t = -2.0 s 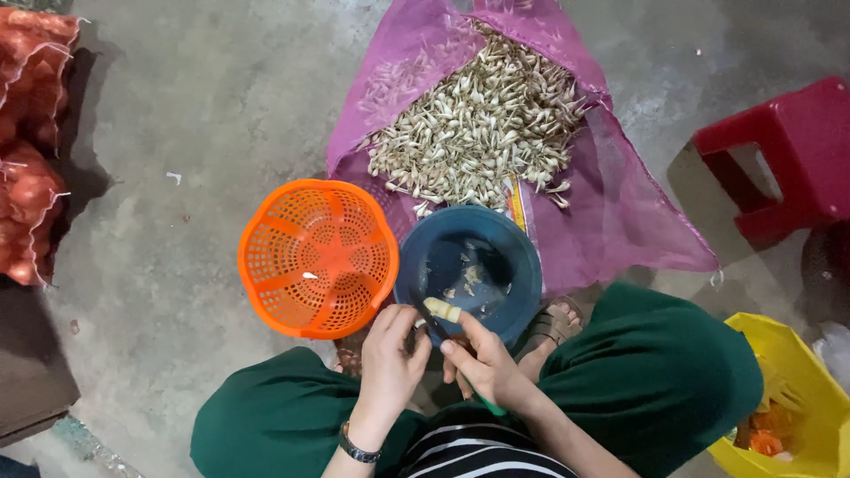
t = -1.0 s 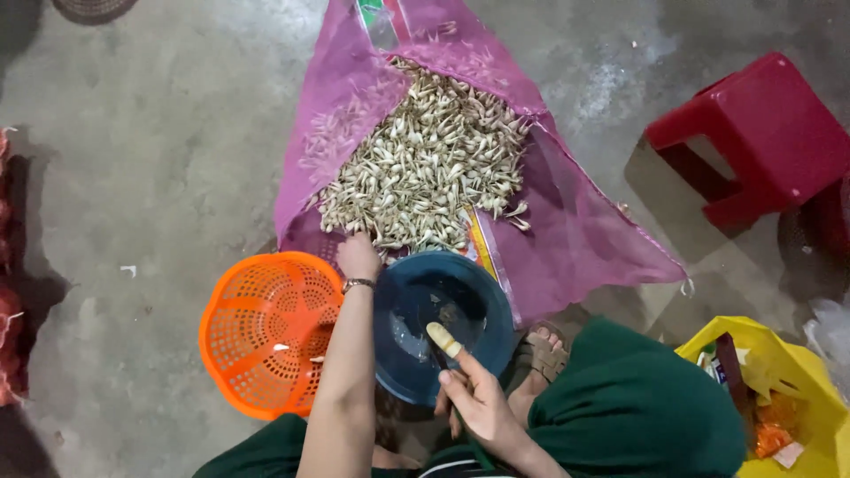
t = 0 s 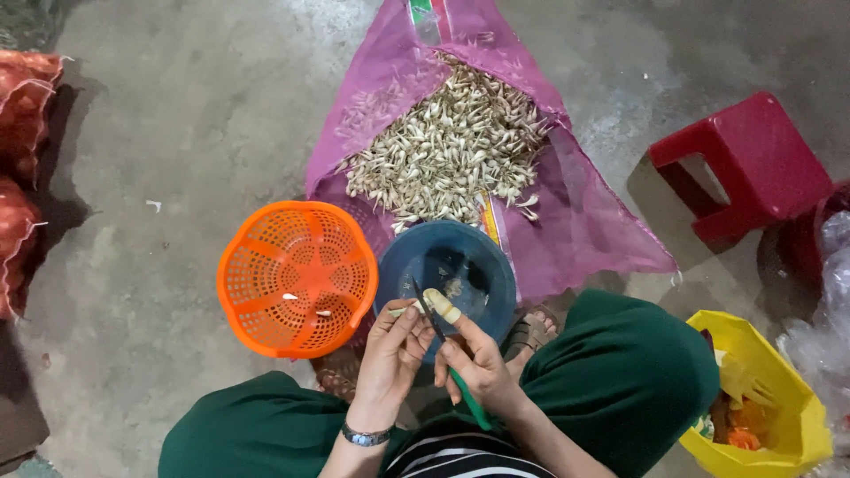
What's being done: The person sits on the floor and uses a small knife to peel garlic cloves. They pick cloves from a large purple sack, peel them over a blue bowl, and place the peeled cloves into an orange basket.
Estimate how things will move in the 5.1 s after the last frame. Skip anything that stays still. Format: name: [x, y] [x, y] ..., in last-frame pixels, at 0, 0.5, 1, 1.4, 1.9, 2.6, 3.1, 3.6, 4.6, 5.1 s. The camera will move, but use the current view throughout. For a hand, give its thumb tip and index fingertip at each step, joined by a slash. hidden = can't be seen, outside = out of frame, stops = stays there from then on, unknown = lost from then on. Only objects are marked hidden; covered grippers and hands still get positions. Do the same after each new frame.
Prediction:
small knife with green handle: [446, 352] [449, 349] [450, 348] [451, 347] [453, 346] [453, 353] [471, 346] [450, 346] [472, 344] [455, 344]
long-stemmed white garlic clove: [409, 308] [409, 311] [411, 311] [412, 314] [417, 316] [422, 307] [431, 305] [443, 299] stops
left hand: [409, 314]/[412, 304] [410, 316]/[411, 306] [412, 315]/[413, 306] [413, 317]/[416, 309] [421, 321]/[421, 313] [412, 311]/[425, 309] [419, 314]/[428, 300] [419, 312]/[437, 296] [414, 312]/[426, 299] [413, 313]/[425, 302]
right hand: [443, 348]/[435, 303] [443, 351]/[435, 305] [446, 349]/[435, 308] [447, 347]/[435, 313] [451, 343]/[442, 306] [449, 349]/[438, 299] [469, 324]/[461, 290] [447, 345]/[457, 285] [468, 331]/[466, 287] [455, 348]/[452, 289]

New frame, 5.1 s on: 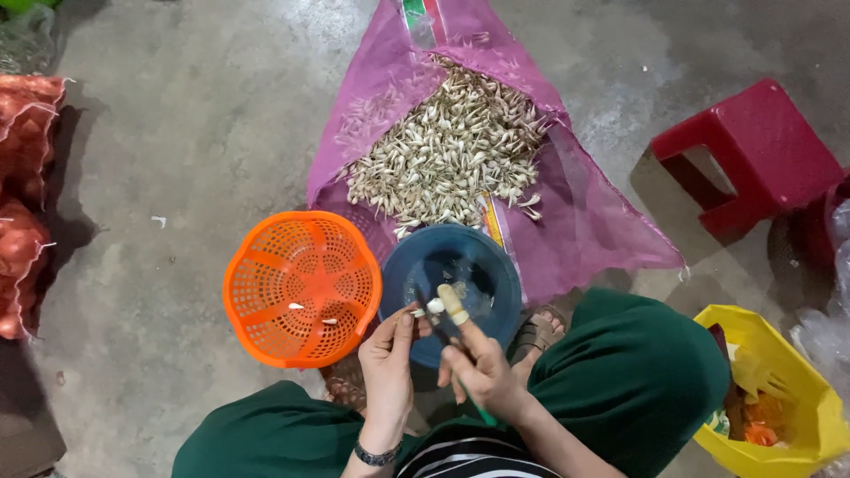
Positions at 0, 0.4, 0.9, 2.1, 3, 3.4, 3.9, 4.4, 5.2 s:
small knife with green handle: [450, 351] [454, 349] [447, 353] [468, 350] [450, 353] [451, 355] [450, 353] [453, 349] [468, 357]
right hand: [451, 354]/[446, 294] [447, 352]/[433, 316] [445, 350]/[442, 297] [463, 335]/[456, 293] [447, 351]/[444, 294] [449, 350]/[446, 292] [446, 349]/[442, 295] [446, 353]/[431, 317] [462, 333]/[446, 293]

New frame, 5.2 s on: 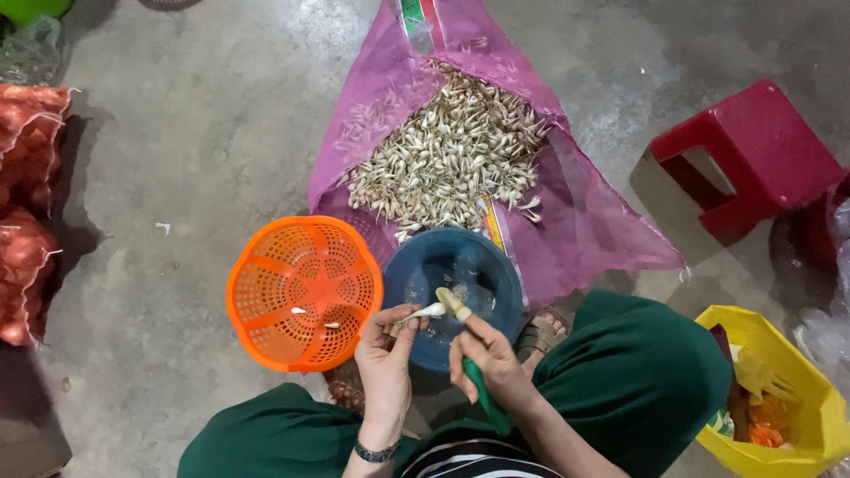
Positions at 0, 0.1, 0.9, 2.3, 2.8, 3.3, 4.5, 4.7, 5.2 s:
small knife with green handle: [467, 358] [455, 360] [449, 354] [448, 356] [457, 348] [447, 356] [458, 359] [456, 351] [448, 352]
right hand: [461, 335]/[445, 295] [453, 349]/[449, 294] [449, 351]/[443, 301] [447, 352]/[445, 298] [452, 346]/[438, 317] [444, 352]/[441, 298] [452, 345]/[446, 291] [448, 350]/[434, 315] [446, 353]/[447, 295]

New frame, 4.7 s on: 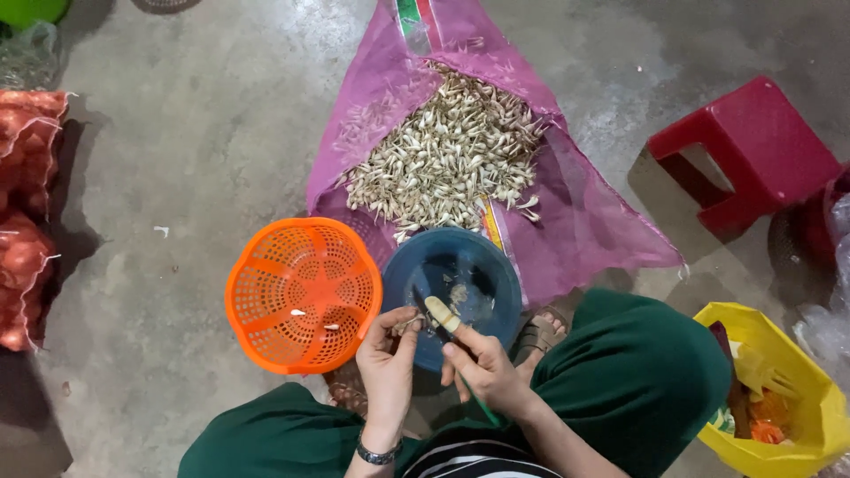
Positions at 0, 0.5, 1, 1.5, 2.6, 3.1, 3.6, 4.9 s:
right hand: [448, 351]/[433, 316] [446, 354]/[447, 296] [446, 352]/[434, 319] [446, 354]/[446, 297] [449, 351]/[434, 317] [447, 354]/[433, 317] [450, 347]/[442, 299] [449, 350]/[437, 310]

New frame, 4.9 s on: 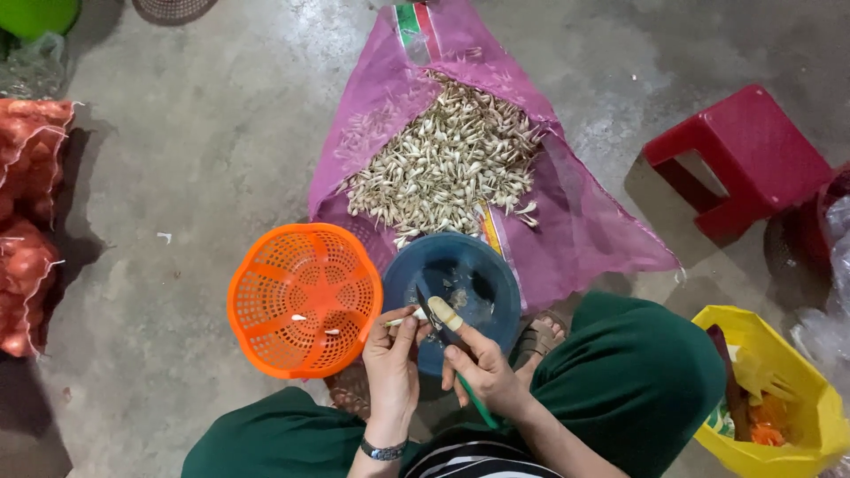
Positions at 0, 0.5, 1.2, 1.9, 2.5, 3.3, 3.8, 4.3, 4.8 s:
small knife with green handle: [452, 355] [464, 360] [452, 358] [465, 362] [448, 353] [436, 381] [462, 379] [446, 374] [433, 381]
long-stemmed white garlic clove: [417, 315] [426, 315] [428, 315] hidden hidden [294, 346] stops
plump garlic clove: hidden hidden hidden hidden hidden [400, 315] [386, 346] [397, 331] [395, 333]
left hand: [409, 322]/[410, 311] [414, 318]/[419, 310] [427, 337]/[432, 320] [390, 334]/[385, 332] [390, 238]/[382, 230] [387, 318]/[389, 312] [384, 356]/[402, 335] [393, 331]/[401, 315] [385, 340]/[395, 332]
right hand: [449, 352]/[437, 312] [458, 338]/[448, 304] [452, 359]/[439, 316] [462, 333]/[457, 313] [447, 342]/[442, 322] [429, 387]/[424, 317] [457, 358]/[436, 325] [441, 363]/[429, 318] [430, 368]/[415, 326]

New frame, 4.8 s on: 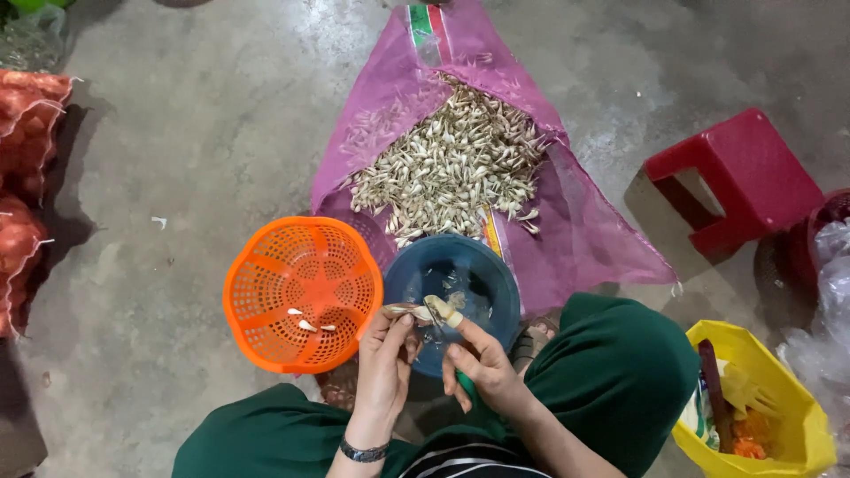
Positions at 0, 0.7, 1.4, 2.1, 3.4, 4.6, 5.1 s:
small knife with green handle: [453, 361] [454, 356] [454, 352] [454, 351] [464, 347] [464, 344] [448, 352]
plump garlic clove: [416, 313] [419, 311] [421, 310] [423, 312] [435, 313] stops
right hand: [451, 348]/[435, 307] [455, 346]/[435, 311] [455, 343]/[438, 306] [457, 344]/[440, 306] [462, 328]/[452, 294] [460, 336]/[452, 301] [450, 347]/[439, 304]

